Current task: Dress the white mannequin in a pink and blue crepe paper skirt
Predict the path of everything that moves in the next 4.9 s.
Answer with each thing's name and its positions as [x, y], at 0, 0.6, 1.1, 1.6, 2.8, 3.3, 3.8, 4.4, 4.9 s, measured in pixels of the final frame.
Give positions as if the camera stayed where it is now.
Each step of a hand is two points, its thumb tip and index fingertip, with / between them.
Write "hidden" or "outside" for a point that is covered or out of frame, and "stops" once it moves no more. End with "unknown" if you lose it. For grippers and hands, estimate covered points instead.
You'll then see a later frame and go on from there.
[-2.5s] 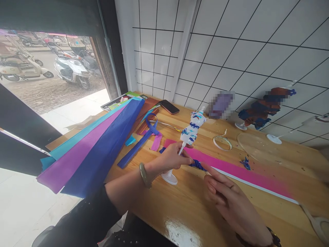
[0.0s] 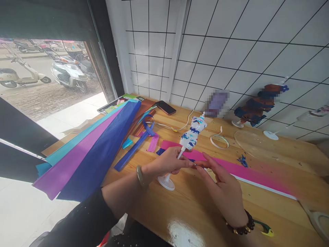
left hand: [196, 164]/[193, 153] [197, 165]/[193, 153] [196, 166]/[194, 154] [196, 166]/[193, 155] [196, 164]/[193, 155] [196, 164]/[193, 154] [196, 164]/[193, 154] [195, 163]/[192, 154] [189, 162]/[195, 150]
right hand: [201, 167]/[202, 152] [199, 167]/[204, 153] [204, 165]/[211, 150] [199, 165]/[204, 151] [245, 160]/[244, 149] [251, 162]/[252, 148] [244, 156]/[244, 145] [247, 159]/[252, 148] [234, 169]/[239, 187]

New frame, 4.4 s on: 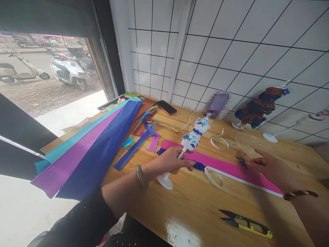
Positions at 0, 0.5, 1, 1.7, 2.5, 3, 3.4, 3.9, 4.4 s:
small white mannequin on stand: [191, 141] [189, 138] [188, 136] [182, 134] [190, 133] [192, 132] [191, 133] [193, 135] [193, 135]
curled white tape backing strip: [214, 178] [214, 178] [214, 178] [214, 178] [214, 176] [215, 176] [208, 173] [209, 173] [213, 176]
left hand: [196, 164]/[193, 155] [190, 163]/[195, 150] [196, 165]/[193, 159] [186, 144]/[191, 148] [199, 148]/[198, 146] [202, 146]/[199, 143] [201, 148]/[198, 145] [203, 150]/[199, 147] [204, 150]/[200, 148]
right hand: [246, 160]/[251, 149] [234, 171]/[238, 188] [210, 174]/[205, 166] [241, 170]/[233, 161] [231, 179]/[217, 170] [229, 178]/[221, 174] [215, 182]/[211, 182] [216, 182]/[211, 182] [228, 177]/[222, 168]

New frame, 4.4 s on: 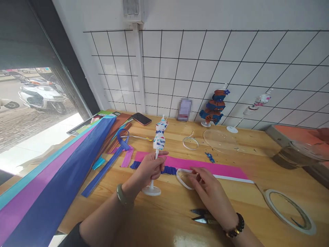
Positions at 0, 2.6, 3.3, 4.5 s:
black and yellow thread snips: [205, 217] [267, 182] [255, 173] hidden
right hand: [193, 177]/[189, 169] [271, 176]/[272, 178] [258, 161]/[263, 171] unknown

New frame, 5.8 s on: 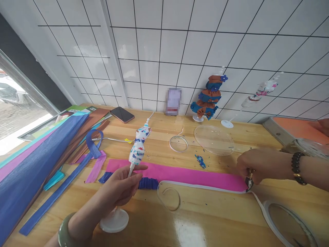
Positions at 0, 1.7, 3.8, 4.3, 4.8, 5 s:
small white mannequin on stand: [136, 156] [137, 158] [107, 147] [123, 149] [95, 149] [92, 155]
black and yellow thread snips: [250, 180] [269, 195] hidden hidden [300, 225] [299, 231]
white double-sided tape roll: [292, 226] [292, 226] hidden hidden [319, 230] [317, 232]
pink crepe strip with blue ruffle: [174, 176] [174, 176] [174, 176] [192, 183] [164, 187] [162, 193]
left hand: [143, 173]/[146, 169] [144, 180]/[148, 173] [119, 166]/[117, 159] [130, 173]/[128, 162] [100, 178]/[100, 165] [95, 183]/[91, 173]
right hand: [258, 171]/[249, 177] [276, 203]/[277, 201] unknown

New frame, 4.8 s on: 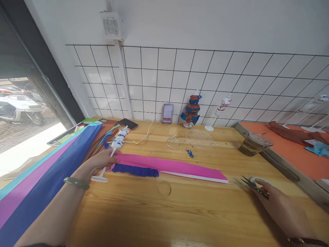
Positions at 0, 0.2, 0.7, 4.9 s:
black and yellow thread snips: [256, 187] [254, 188] [238, 197] hidden
left hand: [121, 163]/[119, 156] [118, 167]/[113, 161] [117, 167]/[111, 163] [123, 162]/[123, 160]
right hand: [255, 191]/[254, 184] [252, 190]/[251, 186] [239, 204]/[241, 203] unknown

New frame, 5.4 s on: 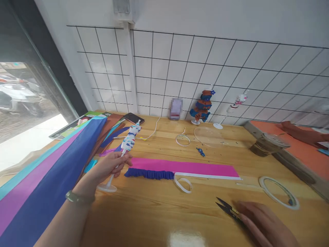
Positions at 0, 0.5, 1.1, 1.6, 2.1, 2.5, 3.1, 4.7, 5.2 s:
small white mannequin on stand: [127, 144] [126, 142] [164, 145] [180, 152] [174, 148] [161, 140] [170, 145] [168, 144] [164, 141]
black and yellow thread snips: [234, 215] [247, 219] stops
white double-sided tape roll: [279, 192] [283, 195] [285, 183] [233, 166] [206, 155] [195, 158] [195, 168] [184, 181] hidden
narrow blue crepe paper strip: [112, 137] [118, 130] [152, 143] [163, 144] [160, 142] [153, 127] [162, 133] [188, 144] [183, 146]
left hand: [131, 155]/[131, 163] [127, 151]/[131, 155] [171, 166]/[167, 162] [188, 178]/[183, 173] [181, 176]/[178, 168] [174, 167]/[169, 159] [167, 153]/[169, 170] [168, 154]/[169, 165] [162, 153]/[171, 160]
right hand: [243, 220]/[237, 207] [272, 198]/[270, 199] [259, 199]/[258, 196] [222, 185]/[220, 179] [206, 166]/[204, 162] [205, 174]/[197, 164] [200, 174]/[202, 177] [189, 174]/[196, 181] unknown

